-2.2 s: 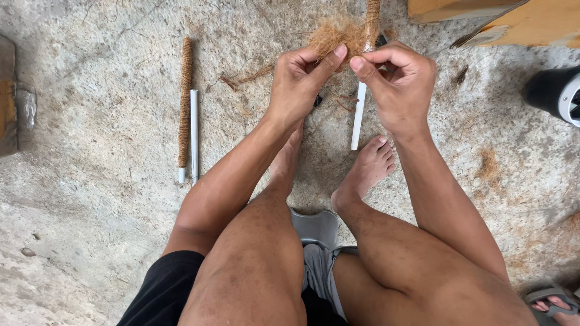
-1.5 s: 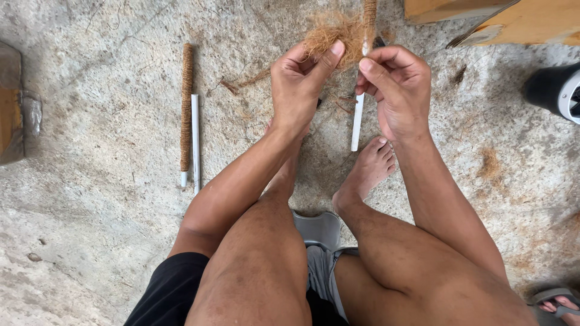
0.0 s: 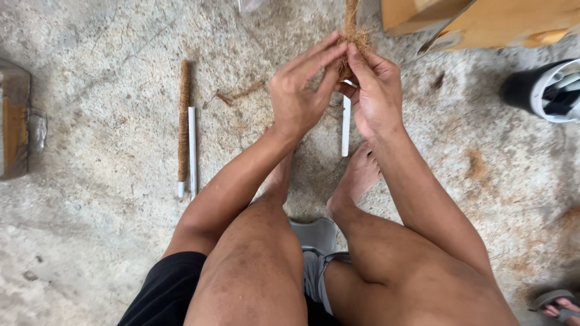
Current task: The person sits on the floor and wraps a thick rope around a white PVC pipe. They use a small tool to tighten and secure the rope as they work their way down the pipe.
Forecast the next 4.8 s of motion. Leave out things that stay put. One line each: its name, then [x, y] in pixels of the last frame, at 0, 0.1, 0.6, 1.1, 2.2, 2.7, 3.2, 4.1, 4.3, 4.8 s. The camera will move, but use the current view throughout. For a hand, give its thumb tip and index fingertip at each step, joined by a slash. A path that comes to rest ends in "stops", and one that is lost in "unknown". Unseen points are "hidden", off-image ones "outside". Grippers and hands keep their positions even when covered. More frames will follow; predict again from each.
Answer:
handful of brown coconut fiber: [352, 51] [356, 53] [448, 155] [463, 236] [349, 155] [478, 180] [526, 201] hidden hidden [552, 194]
clear plastic bag of coconut fiber: hidden hidden outside outside hidden hidden hidden [569, 206] outside outside
left hand: [334, 61]/[341, 46] [341, 80]/[352, 57] [404, 190]/[407, 133] [414, 253]/[430, 187] [352, 160]/[347, 143] [482, 187]/[466, 183] [535, 207]/[516, 198] [536, 187]/[541, 182] [537, 184]/[541, 179] [543, 195]/[556, 194]
right hand: [353, 50]/[340, 53] [376, 47]/[353, 49] [458, 172]/[430, 147] [457, 281]/[444, 228] [496, 207]/[518, 221] [509, 202]/[518, 198] unknown

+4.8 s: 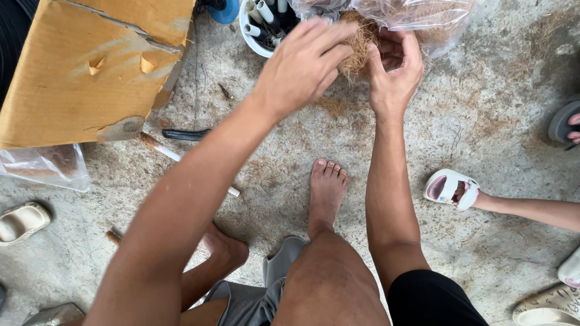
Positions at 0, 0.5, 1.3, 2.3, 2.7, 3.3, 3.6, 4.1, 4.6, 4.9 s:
handful of brown coconut fiber: [355, 43] [349, 35] [328, 41] [333, 51] [334, 51] [345, 67] [354, 77] [393, 107] [409, 202] [378, 174]
clear plastic bag of coconut fiber: [403, 18] [395, 17] [381, 20] [381, 19] [382, 24] [378, 52] stops
left hand: [331, 69]/[342, 52] [362, 42]/[329, 14] [323, 23]/[320, 26] [324, 34]/[319, 37] [311, 17]/[308, 24] [335, 44]/[330, 51] [334, 46]/[333, 41] [327, 18]/[329, 32] [334, 10]/[325, 22] [369, 52]/[337, 44]
right hand: [370, 47]/[387, 29] [356, 53]/[381, 24] [351, 49]/[350, 44] [340, 61]/[373, 33] [370, 67]/[369, 60] [350, 69]/[360, 56] [360, 96]/[369, 77] [387, 111]/[387, 106] [403, 198]/[404, 195] [377, 182]/[376, 161]

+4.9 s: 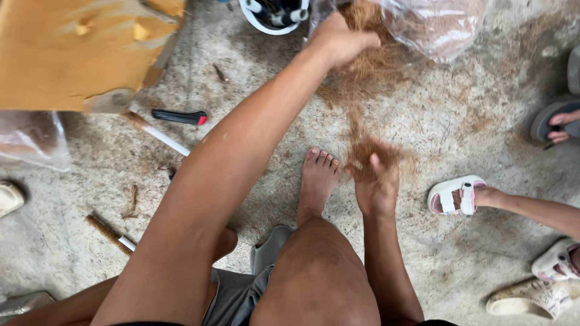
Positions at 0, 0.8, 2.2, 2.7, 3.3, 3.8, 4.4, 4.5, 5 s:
handful of brown coconut fiber: [376, 154] [131, 181] outside [48, 221] [61, 248] [86, 214] [94, 199] [93, 205] outside
small tuft of coconut fiber: hidden hidden hidden [9, 223] [132, 145] [180, 118] [189, 118] stops
left hand: [373, 39]/[344, 31] [63, 183]/[57, 143] outside [41, 232]/[55, 218] [41, 247]/[58, 234] [75, 218]/[85, 206] [87, 204]/[85, 197] [89, 205]/[85, 199] outside
right hand: [375, 160]/[374, 142] [128, 189]/[114, 175] outside [14, 200]/[30, 194] [131, 126]/[139, 128] [185, 113]/[188, 100] [215, 97]/[206, 76] [192, 104]/[179, 78] outside

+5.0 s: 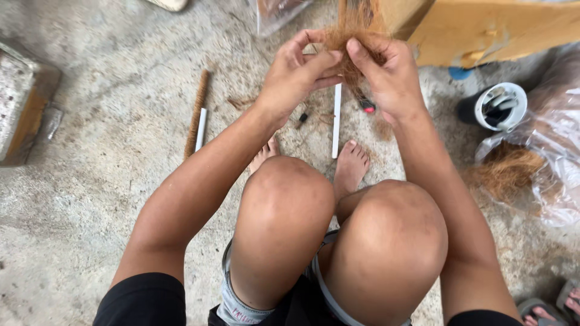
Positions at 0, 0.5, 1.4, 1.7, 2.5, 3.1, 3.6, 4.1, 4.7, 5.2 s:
handful of brown coconut fiber: [352, 45] [355, 21] [327, 43] [339, 43] [353, 35] [315, 27] [318, 54] [323, 53] [321, 47] [315, 53]
left hand: [338, 52]/[335, 34] [334, 28]/[329, 9] [313, 37]/[321, 21] [301, 28]/outside [342, 32]/[348, 9] [303, 33]/[303, 30] [308, 55]/[308, 55] [309, 50]/[310, 54] [305, 45]/[308, 52] [308, 55]/[313, 52]
right hand: [351, 47]/[340, 44] [354, 13]/[336, 14] [336, 44]/[325, 17] [355, 28]/[335, 20] [353, 51]/[357, 18] [323, 30]/[322, 11] [320, 54]/[313, 55] [331, 54]/[329, 53] [335, 39]/[331, 45] [326, 47]/[324, 43]

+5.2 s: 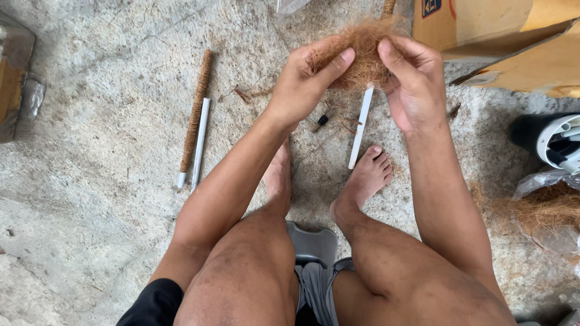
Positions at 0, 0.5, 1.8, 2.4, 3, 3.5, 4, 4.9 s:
handful of brown coconut fiber: [359, 56] [352, 62] [360, 84] [367, 50] [361, 82] [363, 60] [360, 62] [368, 77]
left hand: [348, 60]/[356, 48] [358, 47]/[371, 21] [343, 67]/[366, 55] [349, 54]/[353, 51] [353, 73]/[390, 46] [361, 58]/[363, 30] [354, 56]/[368, 60] [354, 72]/[372, 72]
right hand: [379, 52]/[376, 41] [356, 62]/[349, 57] [358, 79]/[351, 67] [377, 64]/[367, 44] [362, 76]/[353, 74] [369, 60]/[356, 64] [381, 49]/[371, 46] [381, 68]/[374, 84]

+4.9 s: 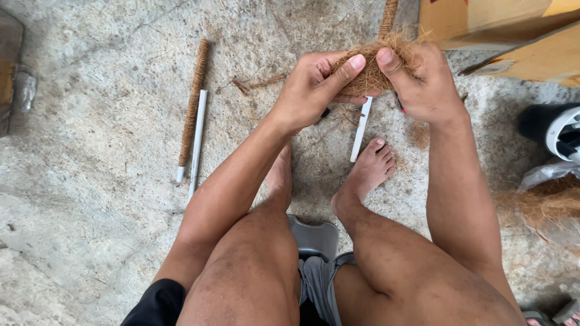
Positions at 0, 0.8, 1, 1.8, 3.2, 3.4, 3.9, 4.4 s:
handful of brown coconut fiber: [373, 65] [376, 56] [376, 50] [365, 82] [389, 104] [392, 102] [389, 69] [393, 75]
left hand: [360, 60]/[378, 59] [352, 56]/[362, 53] [356, 55]/[365, 46] [382, 49]/[403, 29] [370, 88]/[389, 87] [385, 86]/[397, 61] [366, 62]/[377, 53] [375, 76]/[380, 61]
right hand: [388, 55]/[379, 72] [419, 39]/[407, 58] [404, 63]/[384, 40] [367, 76]/[354, 76] [384, 101]/[373, 87] [383, 101]/[373, 91] [398, 78]/[395, 38] [418, 47]/[388, 42]

